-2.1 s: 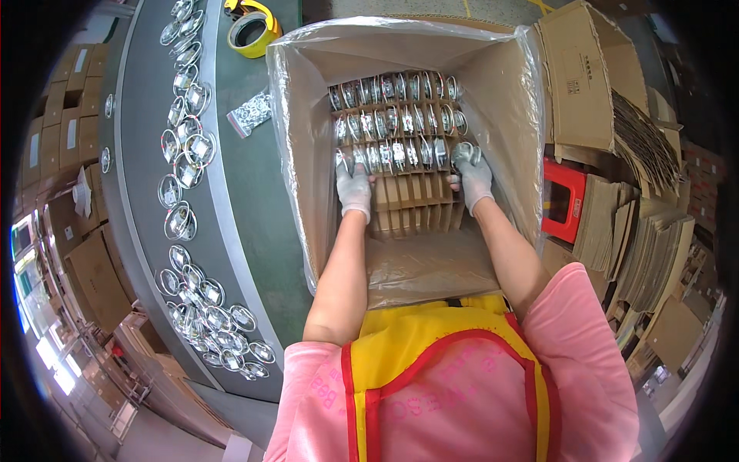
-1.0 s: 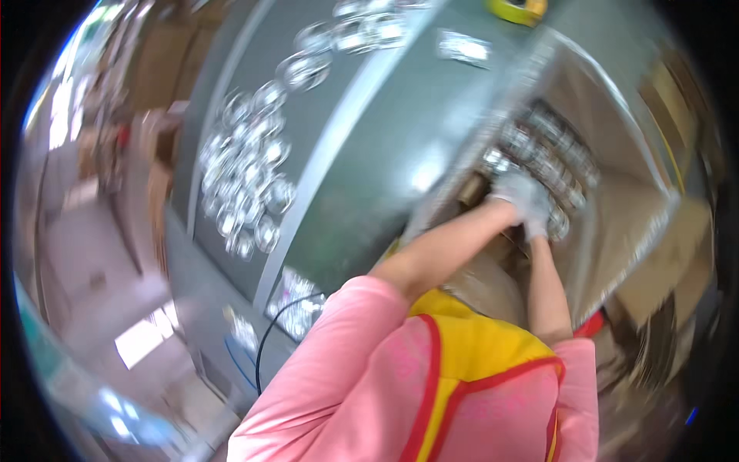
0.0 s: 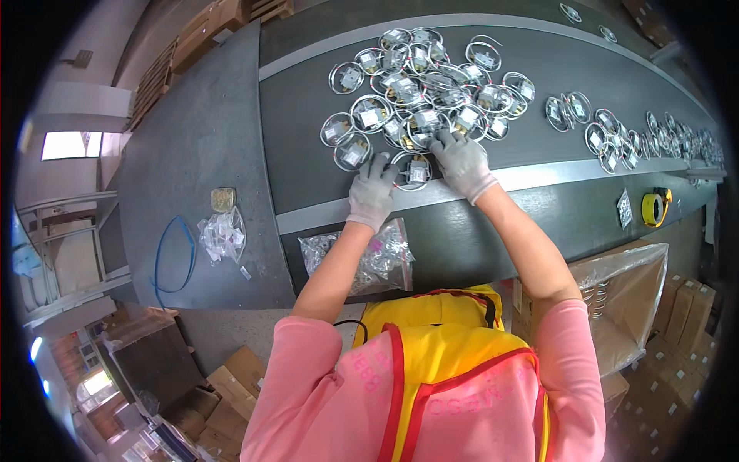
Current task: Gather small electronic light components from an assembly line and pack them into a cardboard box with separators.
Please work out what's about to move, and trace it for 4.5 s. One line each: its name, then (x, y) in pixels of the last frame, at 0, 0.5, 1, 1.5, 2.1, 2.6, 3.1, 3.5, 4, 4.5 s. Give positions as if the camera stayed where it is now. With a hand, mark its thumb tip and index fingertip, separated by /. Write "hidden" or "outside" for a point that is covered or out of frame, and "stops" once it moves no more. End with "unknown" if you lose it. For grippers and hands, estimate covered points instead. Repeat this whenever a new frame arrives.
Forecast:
bunch of metal components with coiled wires: hidden (348, 158) (324, 117) (280, 161) (332, 124) (299, 165) (322, 160) (324, 133) (288, 135) (285, 159)
bunch of metal components with coiled wires: hidden (421, 103) (405, 132) (390, 159) (368, 184) (412, 105) (404, 150) (486, 172) (444, 187) (401, 147)
left hand: (388, 186)/(396, 171) (338, 164)/(345, 163) (327, 128)/(327, 120) (294, 174)/(295, 173) (339, 145)/(332, 135) (321, 181)/(317, 178) (337, 181)/(332, 177) (363, 130)/(356, 132) (313, 146)/(303, 143) (306, 166)/(307, 168)
right hand: (444, 160)/(438, 147) (430, 111)/(429, 114) (366, 112)/(360, 104) (393, 164)/(403, 166) (390, 191)/(382, 186) (422, 132)/(422, 122) (419, 170)/(422, 158) (477, 189)/(472, 194) (440, 212)/(444, 204) (399, 171)/(403, 163)

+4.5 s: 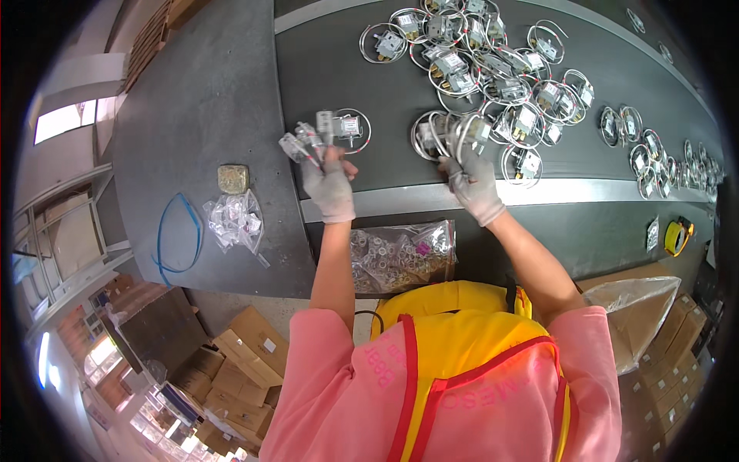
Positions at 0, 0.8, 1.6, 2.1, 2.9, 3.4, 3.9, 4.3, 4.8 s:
bunch of metal components with coiled wires: (308, 137) (302, 56) (346, 109) (336, 125) (350, 130) (323, 122) (378, 116) (643, 302) (568, 273)
bunch of metal components with coiled wires: (450, 136) (434, 146) (461, 171) (453, 109) (476, 117) (459, 111) (656, 259) (619, 337) (571, 327)
left hand: (335, 148)/(336, 150) (324, 55)/(320, 55) (344, 122)/(344, 125) (340, 136)/(340, 131) (365, 147)/(364, 139) (350, 138)/(345, 130) (391, 129)/(386, 118) (627, 318)/(637, 299) (567, 282)/(569, 278)
right hand: (446, 164)/(451, 154) (444, 164)/(446, 150) (456, 201)/(456, 197) (457, 142)/(454, 124) (463, 154)/(466, 146) (445, 145)/(448, 135) (640, 266)/(646, 258) (622, 331)/(620, 329) (572, 317)/(569, 317)

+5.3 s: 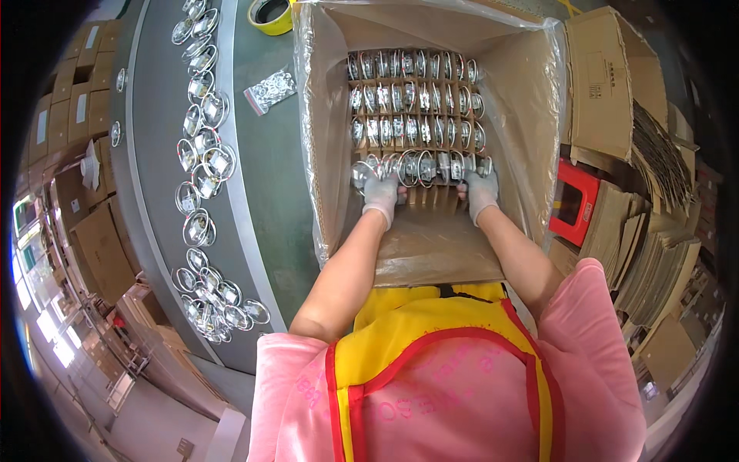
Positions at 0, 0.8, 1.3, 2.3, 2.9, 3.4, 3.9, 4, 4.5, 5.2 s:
bunch of metal components with coiled wires: (386, 170) (387, 163) (385, 167) (383, 166) (375, 166) (379, 165) (368, 163) (370, 165) (380, 166) hidden
bunch of metal components with coiled wires: (457, 167) (450, 165) (449, 165) (446, 166) (440, 166) (440, 166) (440, 166) (440, 166) (440, 166) hidden
left hand: (395, 176)/(388, 169) (393, 174)/(387, 159) (374, 180)/(361, 164) (371, 172)/(368, 171) (371, 193)/(374, 174) (366, 182)/(365, 171) (365, 172)/(356, 160) (363, 174)/(358, 162) (365, 165)/(362, 157) (403, 153)/(399, 131)
right hand: (461, 172)/(463, 170) (420, 184)/(430, 166) (440, 174)/(446, 171) (407, 170)/(418, 171) (384, 165)/(393, 168) (385, 146)/(392, 148) (374, 174)/(373, 167) (380, 180)/(378, 171) (384, 172)/(392, 175) (460, 136)/(457, 140)

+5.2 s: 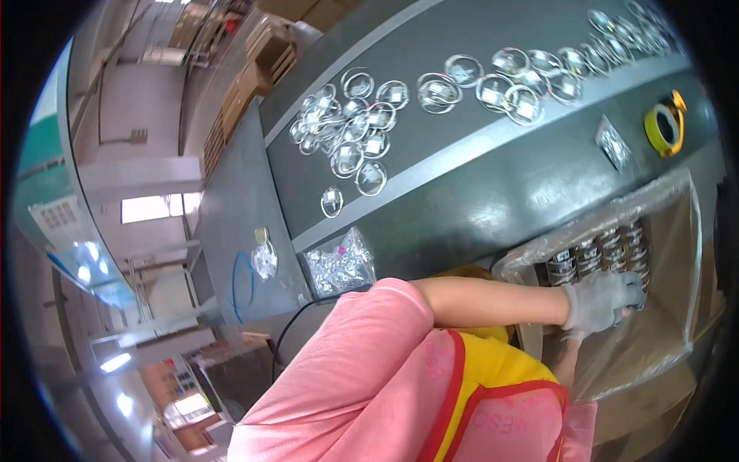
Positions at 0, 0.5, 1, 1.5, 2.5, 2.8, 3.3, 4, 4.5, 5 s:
bunch of metal components with coiled wires: hidden hidden hidden hidden hidden hidden (298, 163) (305, 183) (329, 210) (312, 178)
bunch of metal components with coiled wires: hidden hidden hidden hidden hidden hidden (319, 156) (318, 156) (333, 169) (367, 90)
pile of metal components with coiled wires: (349, 125) (349, 125) (364, 126) (440, 49) (460, 55) stops
left hand: (617, 303)/(630, 294) (327, 177)/(326, 171) (310, 173)/(306, 166) (307, 141)/(299, 133) (304, 141)/(297, 133) (307, 138)/(305, 126) (308, 179)/(302, 169) (314, 195)/(307, 189) (332, 228)/(327, 220) (323, 185)/(324, 182)
right hand: (584, 303)/(580, 301) (642, 198)/(646, 193) (343, 168)/(330, 157) (412, 67)/(408, 48) (424, 34)/(426, 28) (382, 56)/(373, 47) (337, 158)/(323, 148) (319, 159)/(311, 151) (340, 182)/(337, 177) (355, 115)/(362, 117)

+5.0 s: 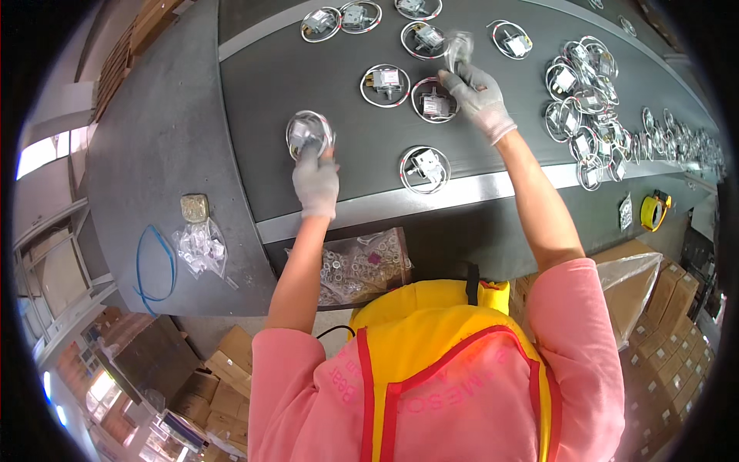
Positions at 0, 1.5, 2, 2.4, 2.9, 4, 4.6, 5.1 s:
bunch of metal components with coiled wires: (309, 135) (362, 70) (386, 80) (374, 82) (295, 112) (272, 132) (307, 139) (304, 138)
bunch of metal components with coiled wires: (460, 52) (436, 90) (433, 92) (429, 95) (513, 93) (426, 57) outside outside
left hand: (329, 151)/(329, 145) (405, 99)/(396, 84) (424, 112)/(409, 97) (407, 101)/(391, 93) (324, 122)/(319, 112) (295, 133)/(297, 129) (331, 151)/(321, 146) (328, 150)/(319, 147)
right hand: (444, 78)/(444, 82) (453, 102)/(454, 105) (449, 106)/(446, 106) (444, 111)/(441, 110) (512, 100)/(510, 106) (421, 83)/(429, 72) (339, 6)/outside outside

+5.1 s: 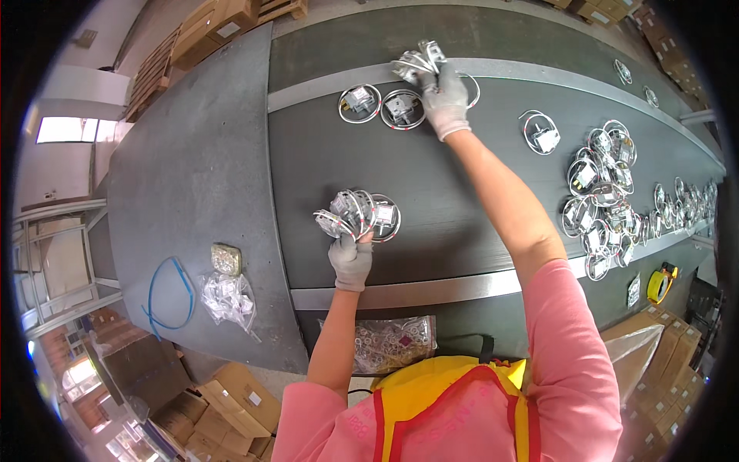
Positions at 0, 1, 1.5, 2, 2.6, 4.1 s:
bunch of metal components with coiled wires: (348, 215) (345, 217) (345, 215) (343, 216) (363, 221) (432, 220)
bunch of metal components with coiled wires: (419, 62) (450, 140) (404, 179) (404, 102) (522, 118) (568, 261)
left hand: (370, 231)/(361, 226) (370, 236)/(360, 228) (371, 236)/(360, 231) (369, 234)/(357, 231) (370, 243)/(367, 234) (444, 246)/(443, 237)
right hand: (422, 72)/(437, 71) (452, 151)/(463, 144) (409, 204)/(419, 197) (413, 128)/(410, 122) (506, 123)/(508, 123) (541, 292)/(563, 271)

